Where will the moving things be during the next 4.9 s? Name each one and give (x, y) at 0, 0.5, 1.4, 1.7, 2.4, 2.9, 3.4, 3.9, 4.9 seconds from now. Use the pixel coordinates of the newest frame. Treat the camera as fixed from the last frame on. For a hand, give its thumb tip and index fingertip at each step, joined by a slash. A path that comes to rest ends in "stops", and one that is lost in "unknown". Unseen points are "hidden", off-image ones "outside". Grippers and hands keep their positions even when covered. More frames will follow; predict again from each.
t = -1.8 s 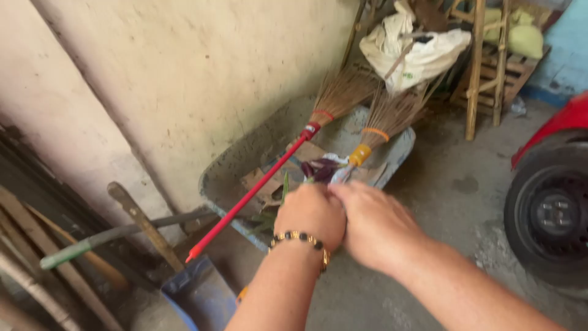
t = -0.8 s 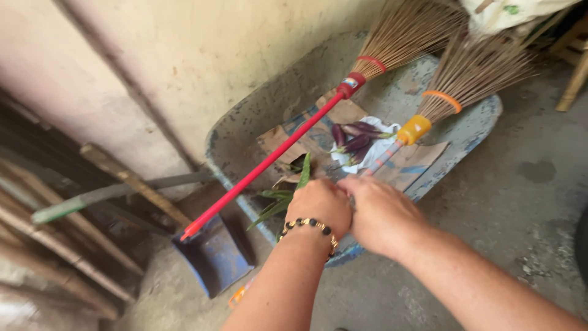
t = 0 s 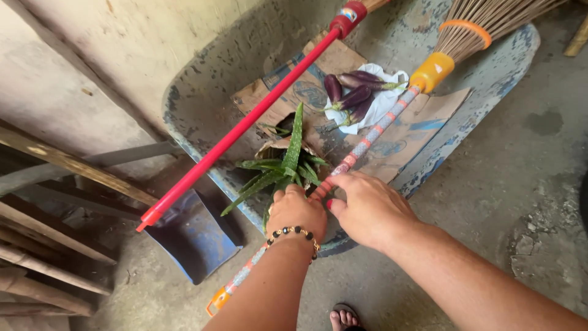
stick broom with orange patterned handle: (371, 137) (369, 133) (364, 205) (484, 281) hidden hidden hidden hidden hidden
left hand: (316, 195)/(298, 193) (323, 205)/(300, 193) (249, 298)/(231, 309) (205, 315)/(177, 326) unknown
right hand: (334, 204)/(333, 182) (331, 193)/(331, 171) (317, 253)/(288, 209) (317, 263)/(299, 228) unknown

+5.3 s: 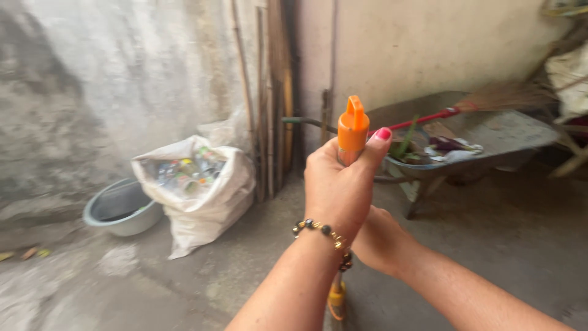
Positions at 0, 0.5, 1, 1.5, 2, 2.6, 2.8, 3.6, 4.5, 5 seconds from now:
stick broom with orange patterned handle: (341, 262) (252, 281) (186, 305) (136, 313) (95, 298) (50, 286) (41, 295) outside outside outside
left hand: (386, 133)/(375, 159) (256, 123)/(255, 151) (165, 172)/(163, 175) (30, 180)/(36, 189) outside outside outside outside outside outside
right hand: (332, 219)/(330, 211) (241, 234)/(257, 229) (184, 250)/(187, 247) (114, 275)/(123, 259) (65, 277)/(84, 264) (40, 275)/(59, 260) (23, 286)/(41, 271) outside outside outside

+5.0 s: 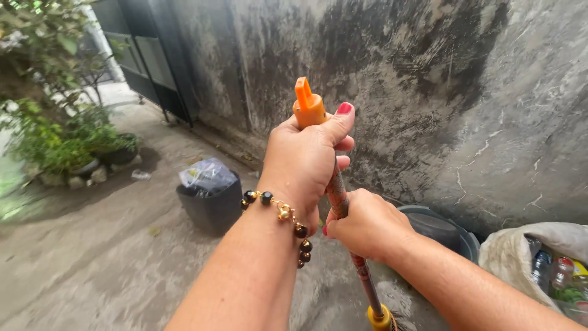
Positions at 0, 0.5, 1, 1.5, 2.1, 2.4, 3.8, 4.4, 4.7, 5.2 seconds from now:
stick broom with orange patterned handle: (362, 268) (327, 160) (332, 107) (316, 97) (300, 75) (303, 74) (291, 76) (293, 71) (295, 69) (276, 75)
left hand: (350, 108)/(346, 122) (331, 51)/(327, 63) (324, 25)/(322, 42) (319, 33)/(315, 46) (307, 22)/(303, 33) (307, 25)/(305, 34) (302, 47)/(299, 53) (307, 40)/(304, 47) (307, 37)/(305, 44) (281, 49)/(279, 54)
right hand: (329, 231)/(337, 232) (310, 145)/(320, 149) (314, 106)/(322, 107) (309, 97)/(314, 99) (297, 72)/(302, 77) (297, 73)/(304, 76) (286, 79)/(292, 78) (293, 73)/(299, 75) (296, 73)/(302, 78) (276, 85)/(283, 89)

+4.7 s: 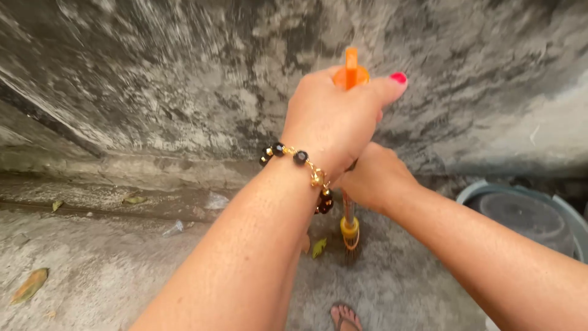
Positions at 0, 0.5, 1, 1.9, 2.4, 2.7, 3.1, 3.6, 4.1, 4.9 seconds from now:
stick broom with orange patterned handle: (348, 200) (269, 219) (275, 204) (290, 168) (185, 146) (204, 141) (197, 147) (240, 152) (213, 145) (196, 142)
left hand: (395, 82)/(375, 106) (270, 152)/(264, 170) (269, 133)/(258, 154) (276, 103)/(267, 121) (192, 76)/(176, 91) (171, 74)/(158, 90) (184, 72)/(172, 87) (218, 77)/(203, 92) (217, 59)/(201, 76) (198, 51)/(183, 70)
right hand: (324, 177)/(341, 180) (258, 213)/(275, 204) (274, 188)/(290, 188) (279, 168)/(291, 176) (186, 145)/(200, 143) (220, 151)/(227, 153) (200, 151)/(216, 157) (241, 151)/(260, 161) (217, 136)/(232, 140) (201, 132)/(215, 136)

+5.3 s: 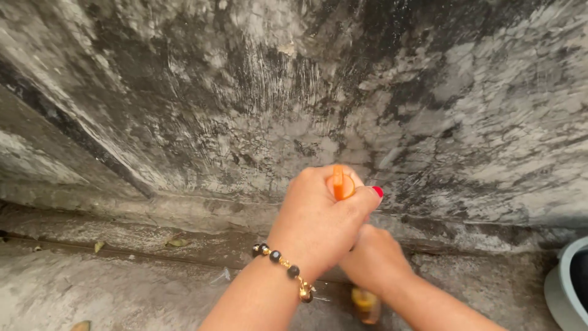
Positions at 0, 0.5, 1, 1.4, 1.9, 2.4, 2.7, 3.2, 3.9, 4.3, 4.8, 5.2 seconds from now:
stick broom with orange patterned handle: (359, 271) (365, 236) (325, 249) (362, 239) (327, 241) (415, 248) (386, 242) (430, 245) (425, 229) (372, 251) (415, 238) (390, 262)
left hand: (374, 193)/(356, 215) (386, 149)/(370, 169) (391, 170)/(361, 185) (350, 157)/(338, 173) (390, 157)/(364, 170) (427, 195)/(411, 206) (432, 174)/(411, 188) (438, 206)/(426, 216) (439, 159)/(421, 176) (415, 190)/(397, 196) (431, 177)/(413, 191) (441, 197)/(414, 208)
right hand: (333, 247)/(345, 248) (329, 220)/(347, 219) (303, 210)/(308, 203) (340, 230)/(354, 224) (309, 212)/(315, 213) (385, 229)/(400, 235) (366, 216)/(373, 218) (412, 230)/(426, 235) (398, 209)/(411, 212) (351, 221)/(357, 222) (382, 215)/(406, 222) (370, 224)/(374, 222)

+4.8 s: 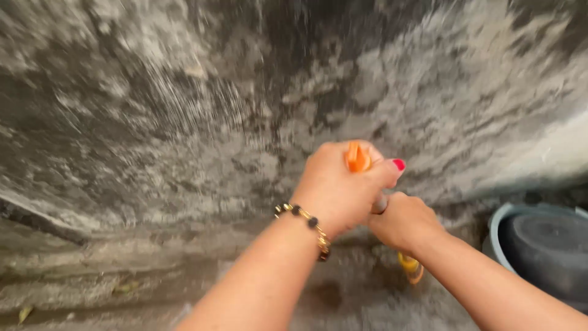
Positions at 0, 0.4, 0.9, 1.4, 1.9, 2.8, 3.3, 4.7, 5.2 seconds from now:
stick broom with orange patterned handle: (392, 230) (375, 257) (383, 252) (383, 244) (382, 246) (386, 238) (407, 246) (322, 229) (308, 253)
left hand: (396, 170)/(383, 185) (407, 186)/(387, 201) (438, 196)/(405, 204) (437, 208)/(415, 207) (433, 211)/(403, 211) (456, 175)/(431, 181) (461, 199)/(444, 197) (362, 154)/(350, 152) (329, 182)/(314, 177)
right hand: (359, 215)/(380, 219) (350, 226)/(352, 224) (363, 229)/(368, 227) (366, 231)/(367, 227) (363, 232)/(367, 225) (377, 222)/(382, 209) (383, 236)/(399, 215) (311, 195)/(316, 197) (299, 225)/(314, 226)

